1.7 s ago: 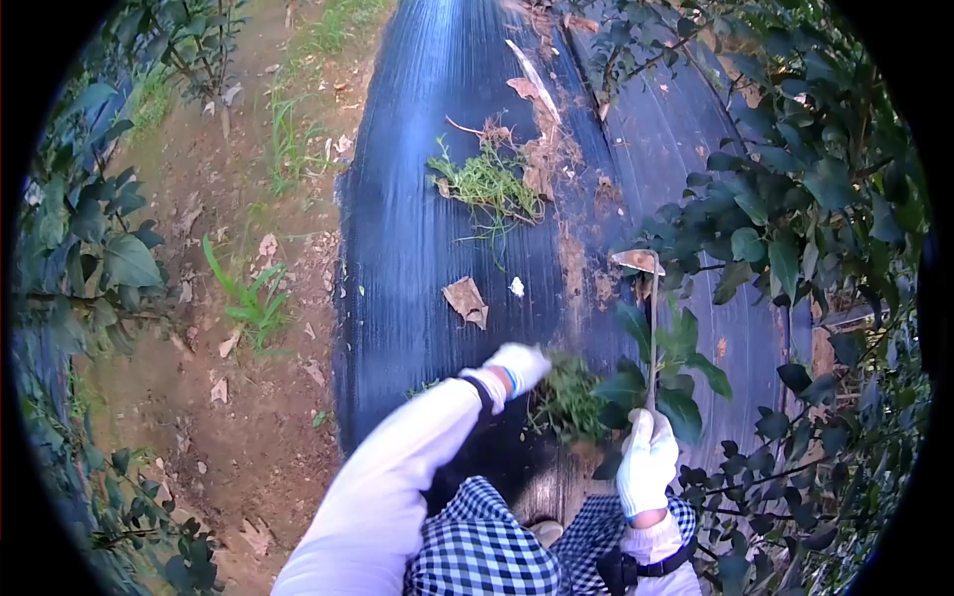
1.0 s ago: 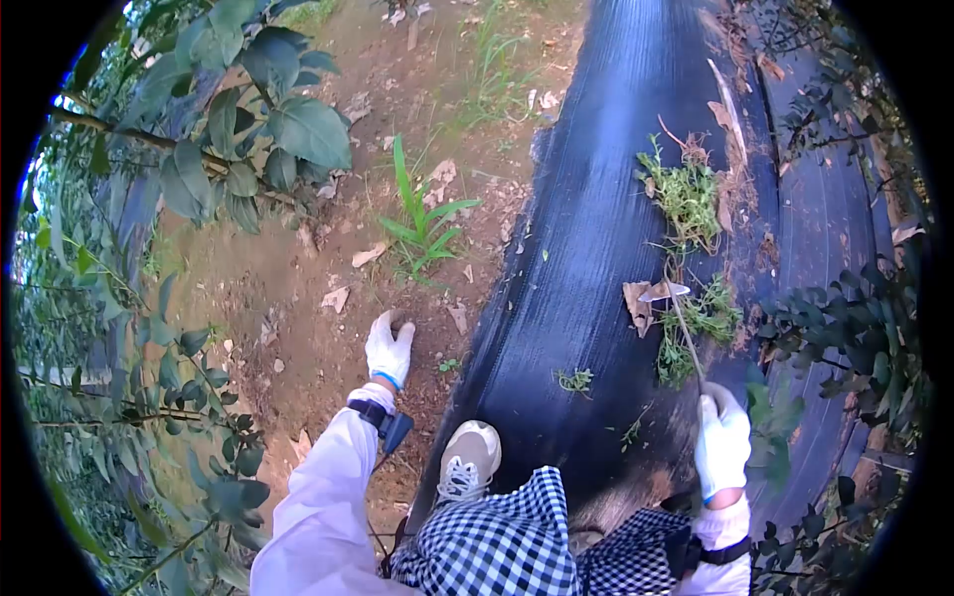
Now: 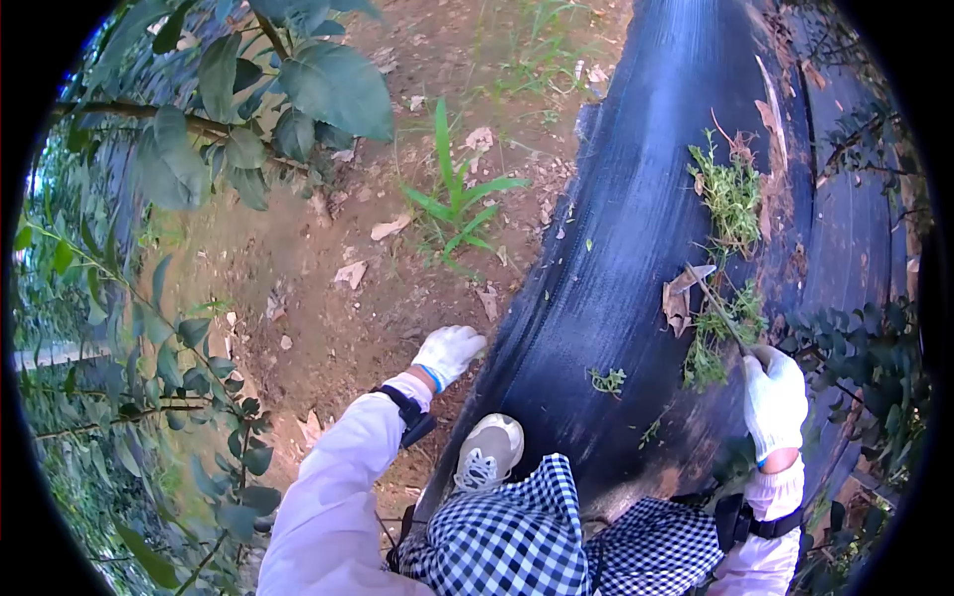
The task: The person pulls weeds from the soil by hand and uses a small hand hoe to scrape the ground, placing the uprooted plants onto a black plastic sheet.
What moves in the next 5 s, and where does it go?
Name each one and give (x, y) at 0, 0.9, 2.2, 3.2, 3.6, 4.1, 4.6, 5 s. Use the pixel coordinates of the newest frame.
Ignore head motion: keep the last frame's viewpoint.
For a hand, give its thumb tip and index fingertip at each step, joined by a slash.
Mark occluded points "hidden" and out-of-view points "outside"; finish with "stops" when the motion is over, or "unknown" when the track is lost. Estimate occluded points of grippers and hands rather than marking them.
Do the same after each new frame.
small metal hand hoe: (721, 313) (712, 306) (712, 303) (714, 300) (714, 299) (715, 301) (714, 295) (807, 239)
broad-bladed grass weed: (455, 209) (455, 209) (474, 202) (446, 154) (488, 179) (524, 227) (522, 210) (683, 261)
left hand: (477, 357)/(480, 343) (429, 250)/(420, 220) (433, 194)/(441, 177) (430, 199)/(422, 189) (463, 246)/(459, 217) (470, 240)/(469, 229) (484, 246)/(485, 216) (641, 353)/(658, 277)

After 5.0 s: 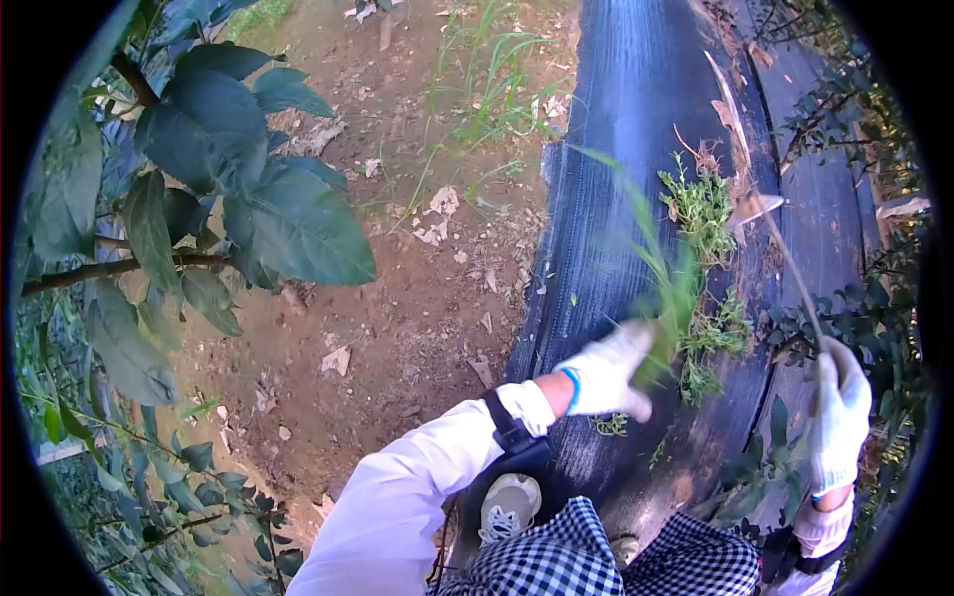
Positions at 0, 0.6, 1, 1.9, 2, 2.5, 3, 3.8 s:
small metal hand hoe: (794, 276) (752, 282) (716, 263) (720, 256) (719, 256) (717, 251) (741, 241) (749, 142)
broad-bladed grass weed: (666, 291) (712, 354) (712, 354) (712, 354) (712, 354) (712, 354) (712, 354) hidden
wispy thin grass weed: (420, 185) (420, 185) (420, 185) (420, 185) (420, 185) (436, 171) (476, 182) (737, 258)
left hand: (642, 401)/(649, 327) (365, 275)/(346, 252) (346, 240)/(340, 239) (384, 224)/(377, 215) (396, 237)/(392, 224) (421, 182)/(417, 172) (459, 207)/(458, 193) (450, 290)/(425, 270)
right hand: (827, 355)/(822, 341) (796, 330)/(792, 327) (760, 298)/(759, 301) (767, 290)/(764, 289) (767, 289)/(765, 290) (764, 283)/(762, 285) (790, 273)/(785, 275) (777, 156)/(777, 164)

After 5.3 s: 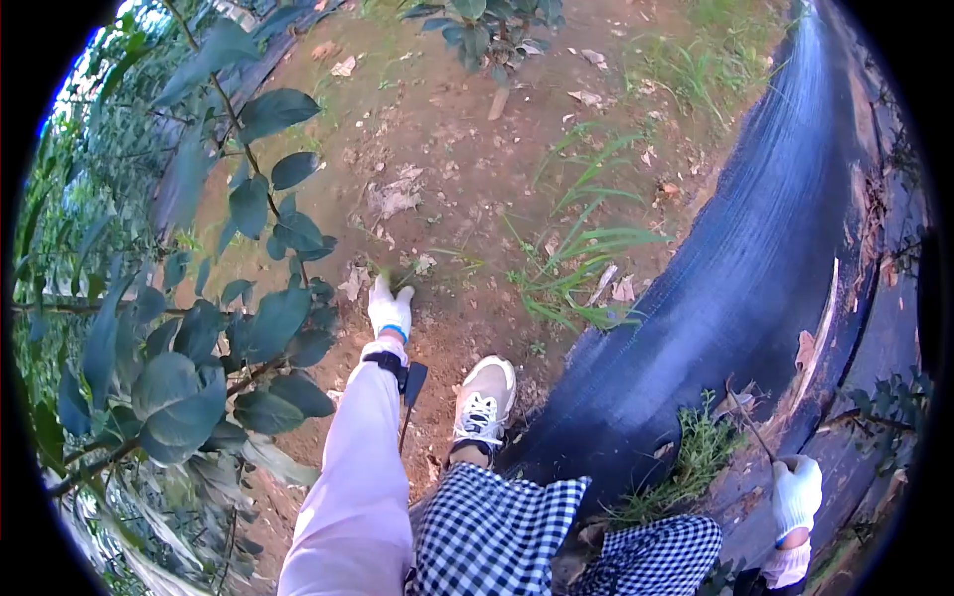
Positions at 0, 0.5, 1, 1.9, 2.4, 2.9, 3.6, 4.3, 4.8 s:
small bunch of thin grass sprigs: (396, 274) (409, 234) (445, 274) (474, 240) (480, 214) (517, 270) hidden hidden hidden
long-bladed grass tuft: (566, 268) (566, 268) (566, 268) (566, 268) (566, 268) (566, 268) (571, 286) (587, 308) (633, 325)
left hand: (403, 289)/(391, 275) (399, 249)/(384, 232) (446, 277)/(443, 261) (466, 252)/(460, 240) (488, 214)/(481, 208) (509, 286)/(518, 258) (520, 289)/(525, 268) (540, 317)/(552, 293) (585, 310)/(598, 294)
right hand: (783, 465)/(785, 464) (781, 467)/(782, 470) (781, 461)/(781, 466) (779, 465)/(780, 468) (780, 468)/(780, 468) (782, 463)/(781, 465) (780, 466)/(780, 466) (777, 472)/(778, 471) (773, 478)/(772, 479)

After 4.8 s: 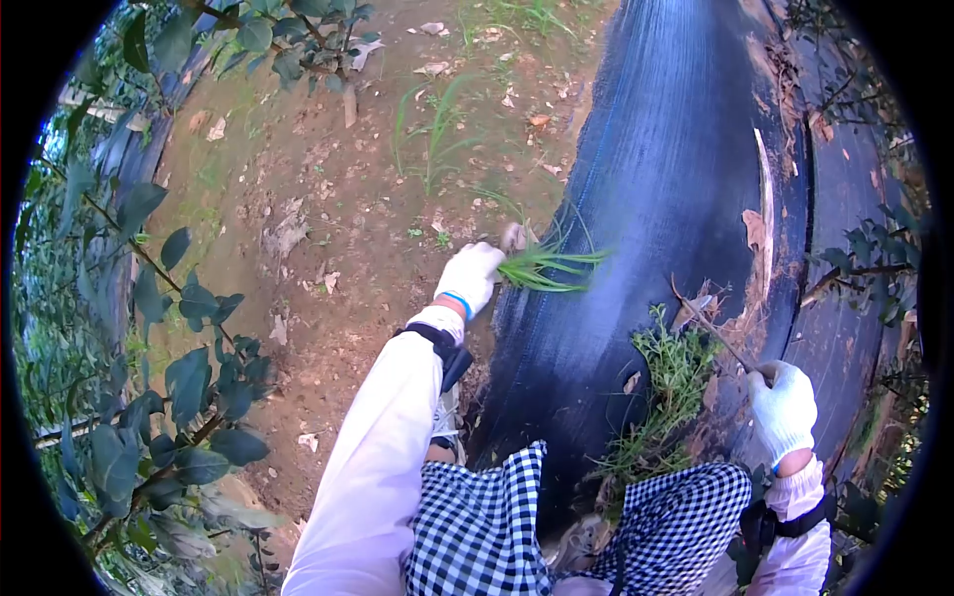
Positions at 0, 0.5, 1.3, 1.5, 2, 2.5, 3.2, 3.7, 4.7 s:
long-bladed grass tuft: (543, 268) (554, 233) (636, 399) stops
tiny green sprout: (458, 328) (458, 328) (458, 328) (463, 325) (435, 272) hidden hidden hidden hidden
left hand: (492, 272)/(499, 251) (527, 285)/(528, 282) (438, 312)/(440, 302) (461, 325)/(460, 311) (435, 283)/(433, 276) (443, 287)/(434, 275) (300, 237)/(288, 232) (363, 192)/(358, 186) (425, 177)/(420, 164)

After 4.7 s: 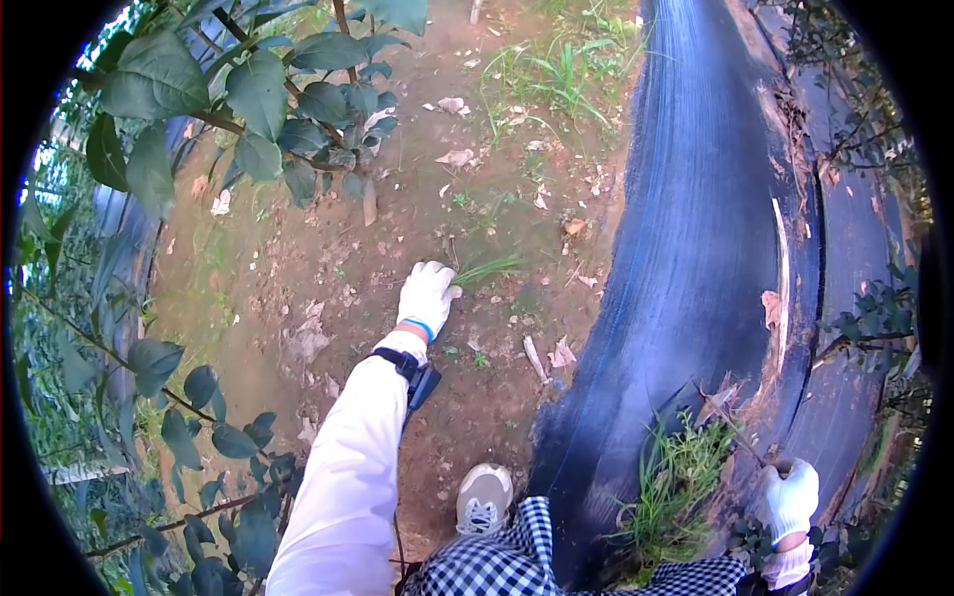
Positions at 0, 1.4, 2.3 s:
slender grass weed: (483, 271) (496, 192) (488, 174)
left hand: (458, 292)/(451, 277) (472, 212)/(466, 206) (478, 209)/(476, 195)

